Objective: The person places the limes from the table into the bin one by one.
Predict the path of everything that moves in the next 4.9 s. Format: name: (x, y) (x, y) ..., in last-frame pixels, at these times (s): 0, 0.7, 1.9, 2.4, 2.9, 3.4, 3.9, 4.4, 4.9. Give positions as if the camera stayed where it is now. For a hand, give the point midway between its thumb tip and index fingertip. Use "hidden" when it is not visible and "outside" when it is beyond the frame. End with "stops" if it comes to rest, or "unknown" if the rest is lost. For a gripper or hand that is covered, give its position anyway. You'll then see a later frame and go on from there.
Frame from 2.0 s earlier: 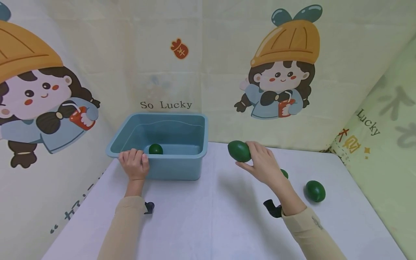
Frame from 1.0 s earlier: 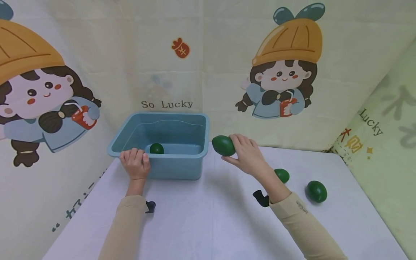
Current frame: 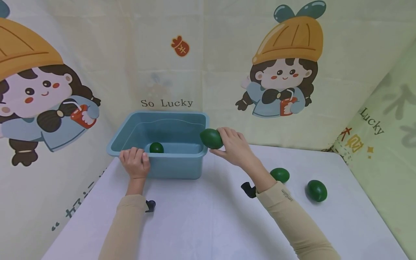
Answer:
green lime: (212, 139) (203, 136) (192, 137) (190, 140) (177, 141) stops
right hand: (213, 142) (204, 139) (193, 140) (191, 143) (192, 143) (194, 142) (200, 141) (207, 142) (215, 143)

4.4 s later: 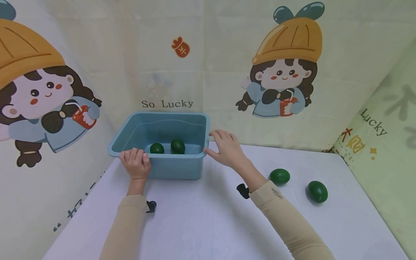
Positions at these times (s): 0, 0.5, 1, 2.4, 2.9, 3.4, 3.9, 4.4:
right hand: (207, 143) (215, 144) (226, 147) (248, 151) (256, 157) (264, 163) (272, 167) (280, 171)

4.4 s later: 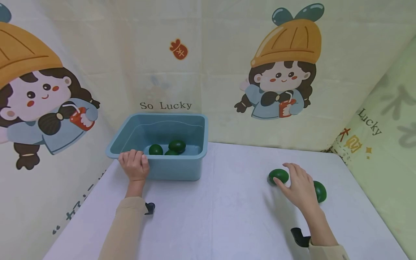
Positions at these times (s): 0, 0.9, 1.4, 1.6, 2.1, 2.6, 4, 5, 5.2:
right hand: (282, 174) (297, 179) (309, 184) (312, 186) (317, 189) (322, 190) (322, 194) (323, 197) (323, 197)

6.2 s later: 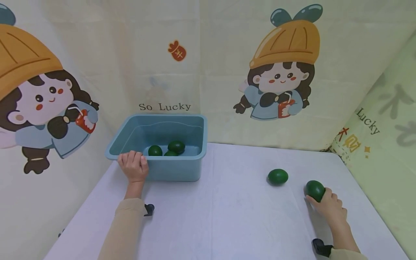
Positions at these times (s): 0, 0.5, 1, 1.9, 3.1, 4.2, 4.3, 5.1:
green lime: (315, 191) (316, 190) (317, 188) (315, 182) (305, 173) (286, 167) (284, 167) (269, 161)
right hand: (320, 197) (320, 195) (322, 192) (319, 188) (308, 179) (289, 172) (287, 171) (273, 164)

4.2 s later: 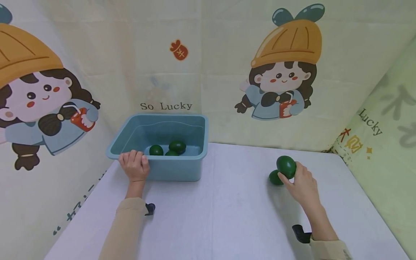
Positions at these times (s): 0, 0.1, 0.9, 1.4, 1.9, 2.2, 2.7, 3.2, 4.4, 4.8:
green lime: (287, 167) (284, 167) (269, 160) (263, 157) (257, 154) (253, 152) (249, 148) (243, 146) (226, 140) (218, 137)
right hand: (289, 171) (287, 171) (273, 164) (266, 161) (260, 158) (255, 155) (252, 152) (245, 149) (227, 142) (219, 140)

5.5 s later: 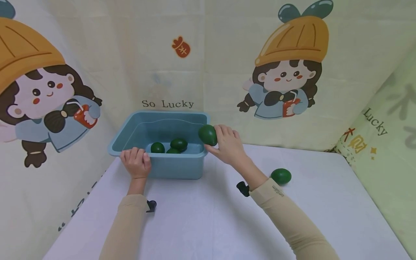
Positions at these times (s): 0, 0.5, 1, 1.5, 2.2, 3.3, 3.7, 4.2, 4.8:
green lime: (209, 135) (200, 137) (197, 136) (194, 138) (194, 151) stops
right hand: (209, 137) (201, 137) (198, 137) (195, 139) (196, 138) (203, 142) (207, 144) (213, 146) (219, 151)

